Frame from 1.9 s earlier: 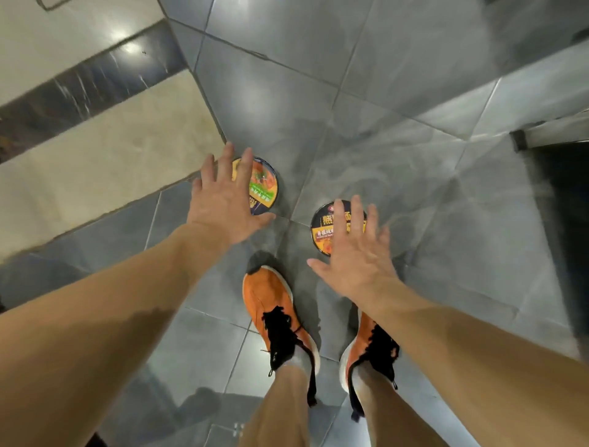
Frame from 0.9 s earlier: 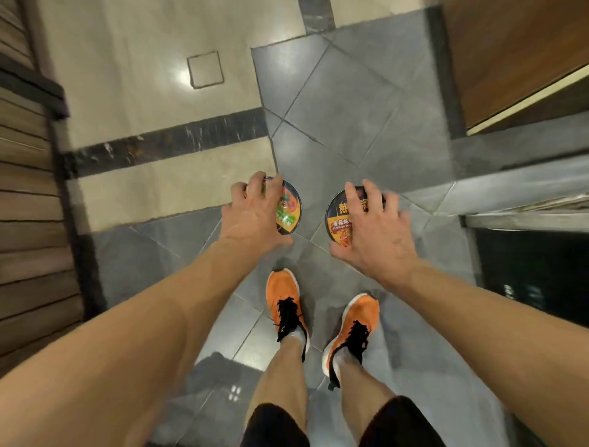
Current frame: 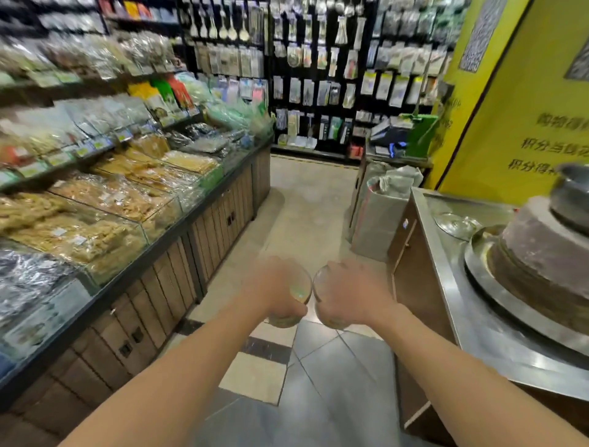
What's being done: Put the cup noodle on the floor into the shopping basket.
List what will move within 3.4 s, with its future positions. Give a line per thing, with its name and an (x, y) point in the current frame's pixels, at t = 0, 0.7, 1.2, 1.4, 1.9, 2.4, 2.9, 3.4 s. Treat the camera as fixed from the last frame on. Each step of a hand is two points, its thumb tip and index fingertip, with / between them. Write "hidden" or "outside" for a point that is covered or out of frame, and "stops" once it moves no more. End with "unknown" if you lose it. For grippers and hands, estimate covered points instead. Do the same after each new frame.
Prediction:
cup noodle with green label: (288, 297) (20, 399) hidden hidden hidden outside outside outside
cup noodle with red label: (335, 297) (136, 354) outside hidden hidden outside outside outside
left hand: (308, 310)/(292, 259) (54, 424)/outside unknown
right hand: (317, 303)/(329, 259) (99, 393)/(107, 295) unknown

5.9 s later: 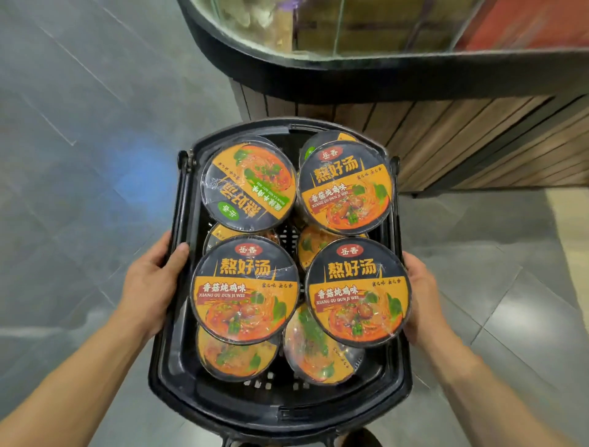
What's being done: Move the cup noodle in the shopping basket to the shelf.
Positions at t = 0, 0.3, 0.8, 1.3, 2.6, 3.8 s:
black shopping basket: (285, 281) (213, 307) hidden hidden hidden hidden
left hand: (185, 245)/(189, 228) (13, 290)/outside unknown
right hand: (391, 252)/(375, 257) (363, 209)/(372, 217) unknown

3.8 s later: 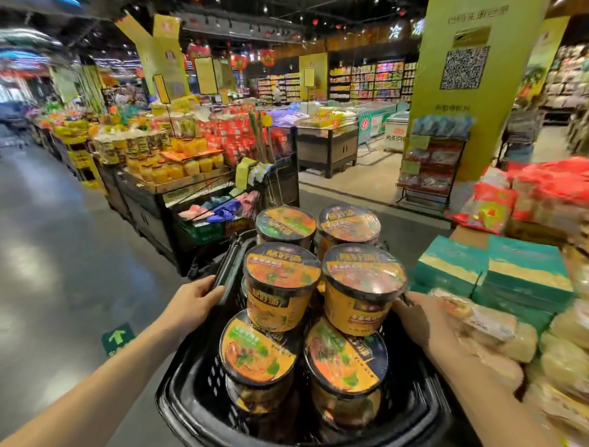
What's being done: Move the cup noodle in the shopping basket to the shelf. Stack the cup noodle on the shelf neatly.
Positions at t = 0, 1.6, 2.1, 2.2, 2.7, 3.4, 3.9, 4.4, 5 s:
cup noodle with green label: (285, 228) (285, 228) (285, 228) (285, 228) (285, 228) (331, 317) (329, 292) (314, 233) (304, 185)
cup noodle with red label: (348, 228) (348, 228) (348, 228) (348, 228) (348, 228) (348, 328) (349, 303) (335, 235) (332, 186)
black shopping basket: (304, 355) (320, 350) (322, 361) (322, 360) (321, 348) stops
left hand: (222, 289)/(229, 285) (300, 319)/(304, 315) (301, 329)/(303, 323) (301, 328)/(303, 323) (310, 312)/(306, 306) (334, 332)/(342, 308) (330, 304)/(338, 284) (317, 240)/(320, 227) (315, 183)/(313, 166)

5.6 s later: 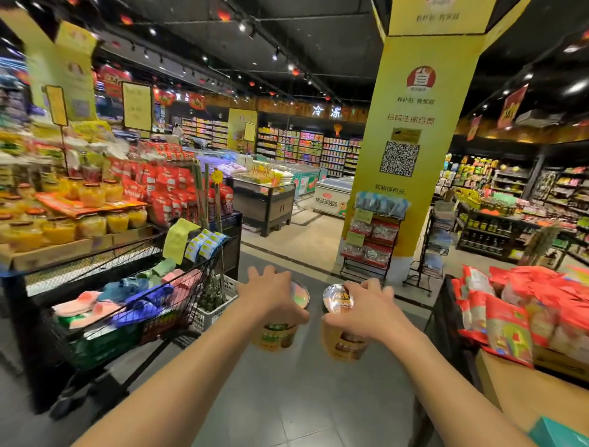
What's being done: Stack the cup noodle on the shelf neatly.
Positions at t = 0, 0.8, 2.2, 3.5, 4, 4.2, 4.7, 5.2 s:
cup noodle with green label: (282, 315) (254, 270) (446, 297) outside outside outside outside outside
cup noodle with red label: (345, 320) (290, 274) (452, 294) outside outside outside outside outside
left hand: (305, 315)/(290, 281) (264, 262)/(260, 245) (433, 266)/(450, 260) outside outside outside (574, 361)/outside (498, 344)/(531, 359)
right hand: (322, 315)/(342, 283) (276, 265)/(298, 252) (434, 268)/(467, 276) outside outside outside (582, 368)/outside (495, 349)/(510, 373)

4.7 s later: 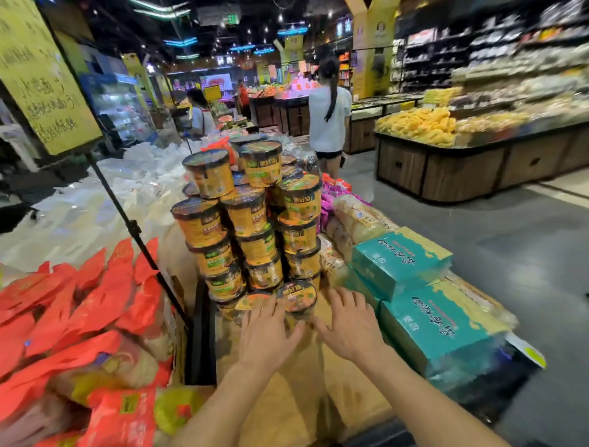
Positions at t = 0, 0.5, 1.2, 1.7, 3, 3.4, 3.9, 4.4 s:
cup noodle with red label: hidden outside outside outside outside outside outside (408, 289)
cup noodle with red label: hidden outside outside outside outside outside outside (484, 298)
left hand: (301, 317)/(282, 291) (388, 420)/(367, 363) outside outside outside outside outside (439, 297)/(396, 235)
right hand: (312, 311)/(330, 284) (399, 424)/(441, 390) outside outside outside outside outside (450, 293)/(468, 246)

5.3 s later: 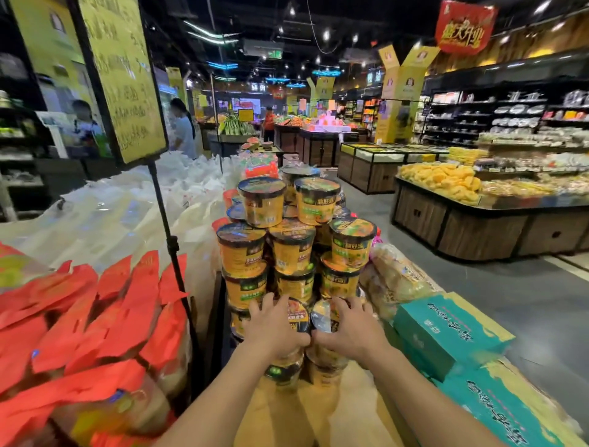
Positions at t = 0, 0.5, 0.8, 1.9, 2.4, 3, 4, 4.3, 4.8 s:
cup noodle with red label: (286, 327) (283, 327) (283, 328) (312, 352) hidden hidden hidden hidden hidden
cup noodle with red label: (333, 329) (325, 326) (325, 326) (353, 349) hidden hidden hidden hidden hidden
left hand: (310, 335)/(284, 289) (304, 338)/(283, 303) (305, 336)/(281, 300) outside outside outside outside outside outside
right hand: (312, 330)/(333, 294) (305, 334)/(320, 302) (304, 331)/(322, 300) outside outside outside outside outside outside

